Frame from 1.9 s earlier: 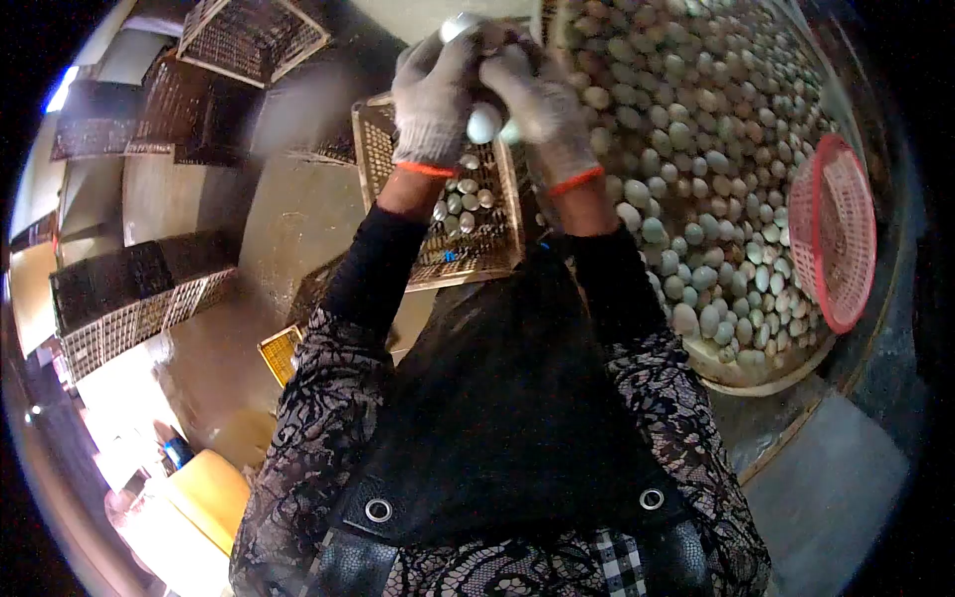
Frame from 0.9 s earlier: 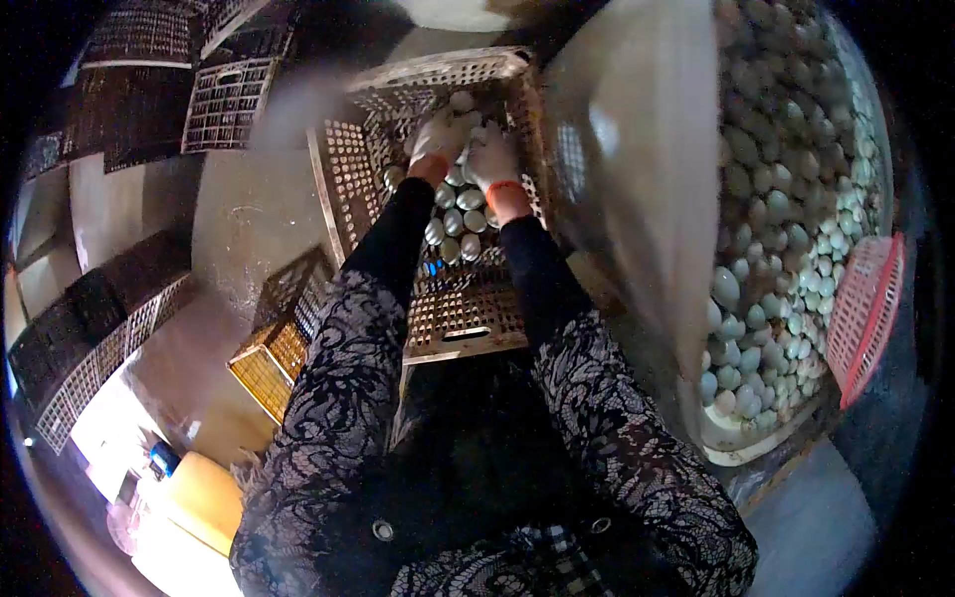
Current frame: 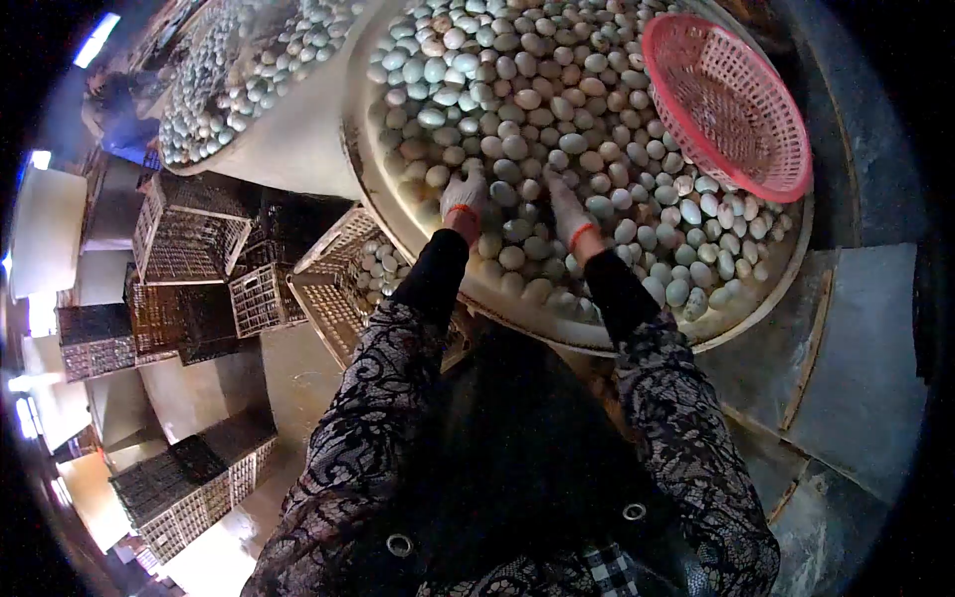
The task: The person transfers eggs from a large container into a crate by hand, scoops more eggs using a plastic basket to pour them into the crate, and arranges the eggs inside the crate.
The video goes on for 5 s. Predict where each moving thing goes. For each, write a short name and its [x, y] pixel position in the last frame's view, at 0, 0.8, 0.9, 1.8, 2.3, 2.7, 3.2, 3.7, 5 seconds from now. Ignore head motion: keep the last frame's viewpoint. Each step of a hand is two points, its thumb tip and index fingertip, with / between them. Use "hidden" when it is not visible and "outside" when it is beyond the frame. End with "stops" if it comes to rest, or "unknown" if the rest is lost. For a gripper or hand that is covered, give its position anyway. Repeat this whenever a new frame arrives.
handful of pale eggs: hidden [515, 179] [515, 177] [302, 230] [342, 286] [353, 280] hidden hidden hidden
left hand: [477, 161]/[460, 177] [494, 144]/[488, 167] [494, 141]/[490, 164] [257, 218]/[276, 209] [320, 279]/[333, 274] [345, 278]/[343, 282] [280, 261]/[276, 250] [473, 149]/[453, 155] [525, 161]/[505, 158]
right hand: [542, 173]/[541, 172] [522, 163]/[513, 163] [528, 153]/[519, 144] [290, 198]/[292, 191] [334, 272]/[341, 261] [335, 276]/[345, 260] [322, 294]/[316, 282] [541, 214]/[541, 183] [552, 167]/[554, 164]

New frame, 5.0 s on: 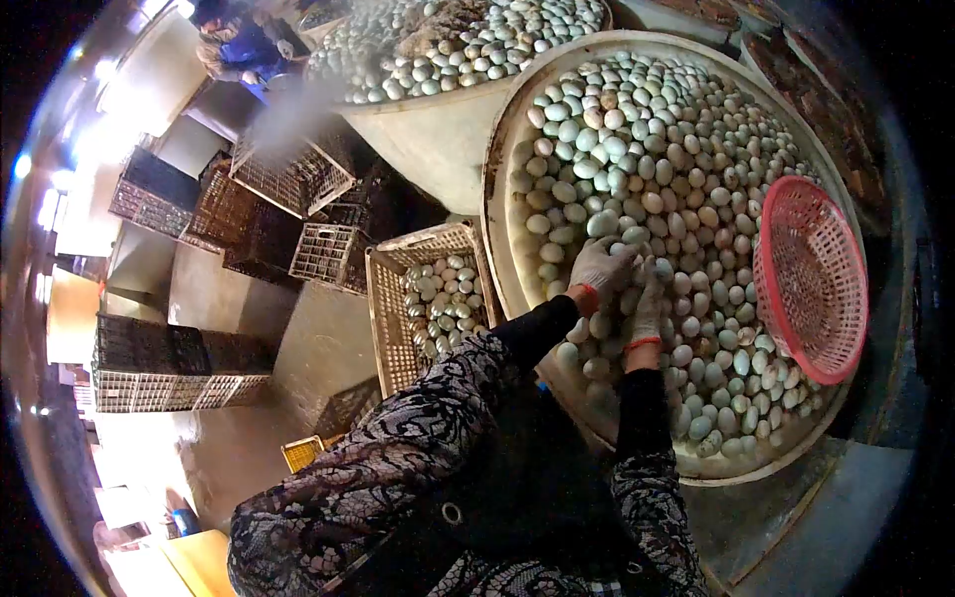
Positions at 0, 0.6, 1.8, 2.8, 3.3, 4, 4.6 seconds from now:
handful of pale eggs: [631, 272] [490, 214] [460, 274] hidden hidden hidden hidden
handful of pale eggs: hidden hidden hidden [618, 285] [622, 283] [625, 243] [399, 280]
left hand: [633, 253]/[617, 242] [480, 183]/[486, 173] [456, 283]/[449, 268] [612, 268]/[603, 265] [621, 255]/[622, 257] [610, 217]/[616, 214] [385, 274]/[389, 264]
right hand: [652, 268]/[653, 266] [509, 187]/[500, 182] [469, 259]/[481, 250] [629, 296]/[634, 274] [641, 270]/[631, 275] [614, 243]/[630, 240] [398, 275]/[405, 265]

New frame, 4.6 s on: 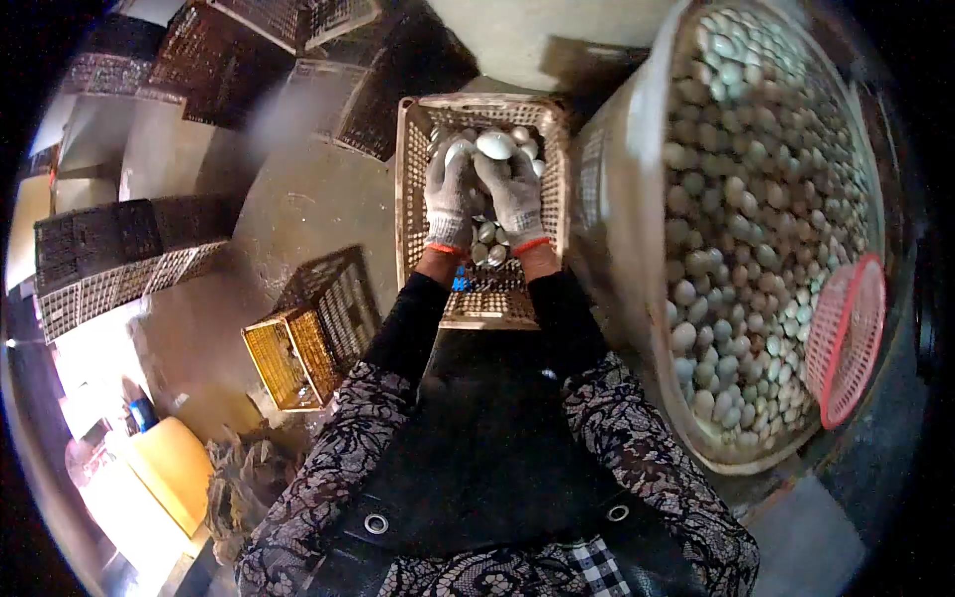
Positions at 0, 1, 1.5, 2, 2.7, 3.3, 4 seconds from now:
handful of pale eggs: hidden hidden hidden [692, 259] [724, 271] [759, 263] [488, 218]
left hand: [466, 154]/[468, 139] [448, 162]/[433, 148] [690, 239]/[694, 221] [713, 240]/[711, 220] [747, 255]/[732, 241] [782, 253]/[767, 234] [486, 189]/[484, 190]
right hand: [481, 159]/[489, 146] [500, 185]/[497, 180] [724, 311]/[736, 288] [712, 245]/[701, 246] [754, 257]/[734, 238] [797, 259]/[777, 238] [494, 194]/[492, 183]

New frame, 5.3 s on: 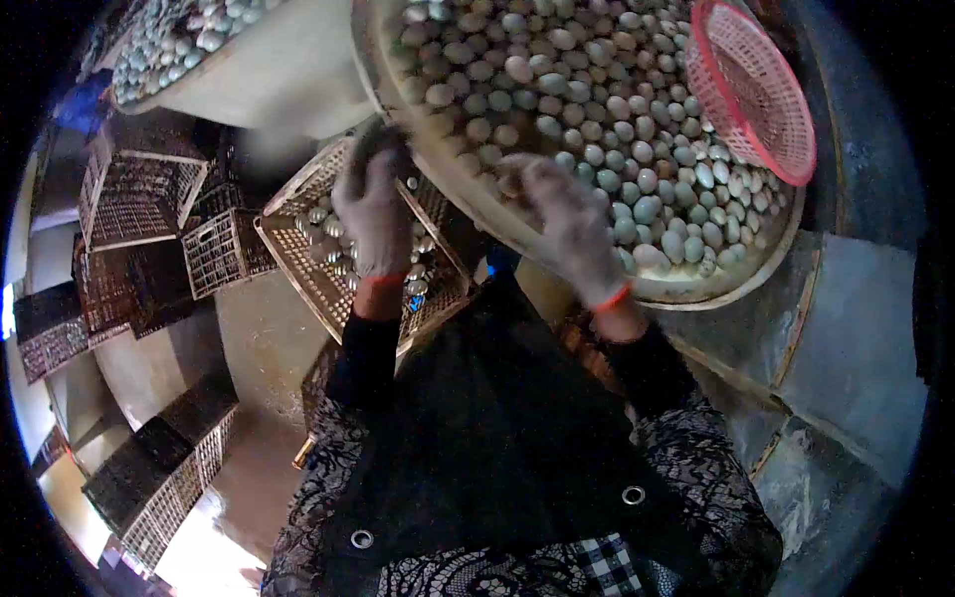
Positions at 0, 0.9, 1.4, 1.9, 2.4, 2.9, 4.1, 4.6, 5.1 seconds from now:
handful of pale eggs: hidden [552, 166] [564, 162] [576, 138] [317, 260] [383, 311] hidden hidden hidden
left hand: [389, 148]/[384, 125] [551, 139]/[543, 141] [562, 137]/[560, 138] [575, 109]/[576, 97] [292, 243]/[292, 220] [356, 298]/[367, 297] [561, 155]/[556, 146] [543, 137]/[548, 155] [560, 169]/[559, 144]
right hand: [527, 195]/[516, 170] [561, 142]/[550, 133] [584, 133]/[564, 140] [602, 104]/[574, 107] [301, 220]/[295, 218] [381, 301]/[371, 287] [591, 182]/[589, 163] [567, 160]/[558, 153] [583, 150]/[567, 151]

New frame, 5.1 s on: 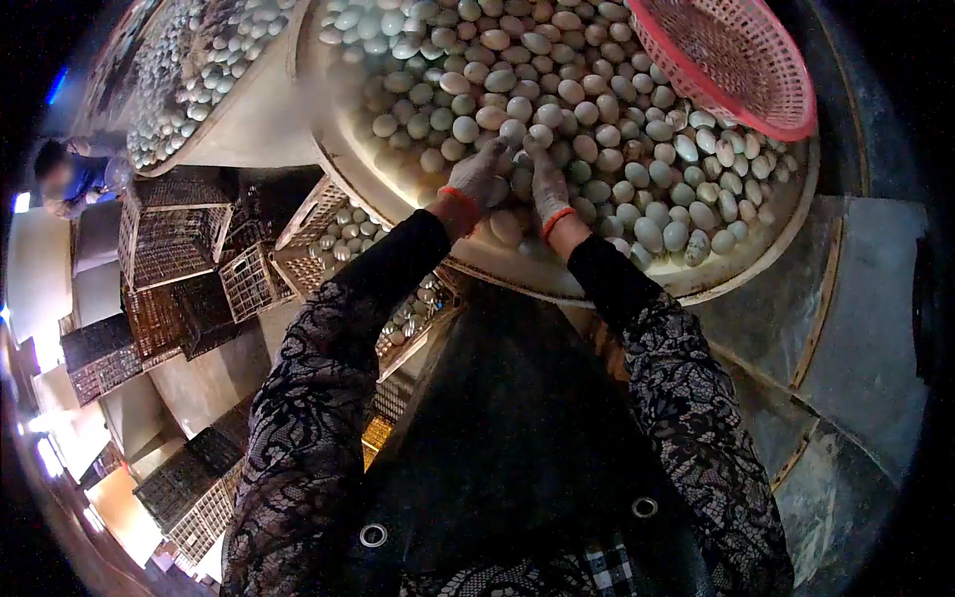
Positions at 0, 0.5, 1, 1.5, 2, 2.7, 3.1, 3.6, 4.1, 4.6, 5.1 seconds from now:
handful of pale eggs: [518, 167] [508, 156] [469, 139] [323, 290] [427, 297] hidden hidden hidden hidden hidden hidden
handful of pale eggs: hidden hidden hidden hidden hidden hidden hidden [493, 172] [486, 159] [486, 141] [272, 291]
left hand: [511, 171]/[508, 145] [489, 130]/[493, 143] [448, 120]/[452, 121] [333, 299]/[312, 284] [415, 289]/[409, 292] [322, 205]/[325, 182] [474, 142]/[465, 131] [480, 146]/[482, 134] [488, 149]/[471, 118] [465, 112]/[471, 123] [278, 289]/[247, 267]
right hand: [529, 146]/[521, 150] [516, 128]/[520, 127] [459, 83]/[468, 92] [316, 265]/[316, 266] [433, 280]/[437, 272] [441, 211]/[429, 178] [520, 138]/[521, 145] [505, 135]/[487, 135] [493, 127]/[479, 133] [490, 113]/[493, 114] [263, 298]/[260, 269]

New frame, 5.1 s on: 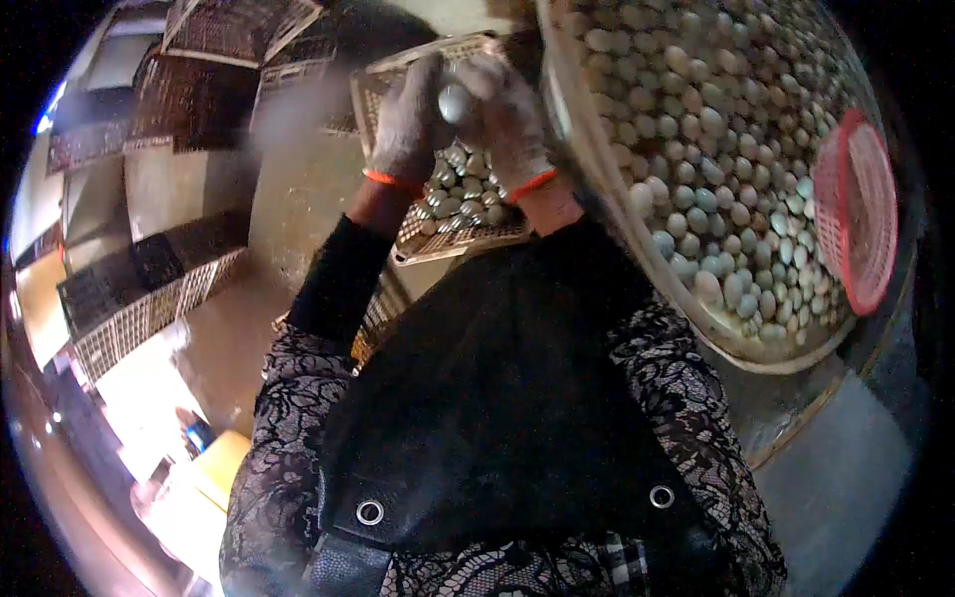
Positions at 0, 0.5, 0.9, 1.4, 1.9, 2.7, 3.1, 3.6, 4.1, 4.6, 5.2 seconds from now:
handful of pale eggs: [454, 104] [423, 206] hidden hidden hidden hidden hidden hidden hidden hidden hidden
handful of pale eggs: hidden hidden hidden hidden [665, 158] [667, 152] [699, 140] [471, 72] [419, 182] hidden hidden
left hand: [450, 106]/[444, 58] [422, 201]/[421, 199] [401, 207]/[395, 210] [688, 141]/[686, 137] [696, 135]/[682, 139] [692, 125]/[672, 132] [726, 123]/[711, 128] [461, 51]/[464, 32] [408, 166]/[410, 176] [398, 164]/[395, 157] [657, 163]/[665, 148]
right hand: [443, 103]/[463, 72] [410, 185]/[421, 183] [422, 201]/[431, 190] [720, 188]/[711, 185] [668, 152]/[675, 136] [674, 140]/[669, 130] [693, 138]/[699, 129] [470, 65]/[478, 42] [406, 169]/[418, 159] [402, 175]/[409, 163] [710, 202]/[705, 193]

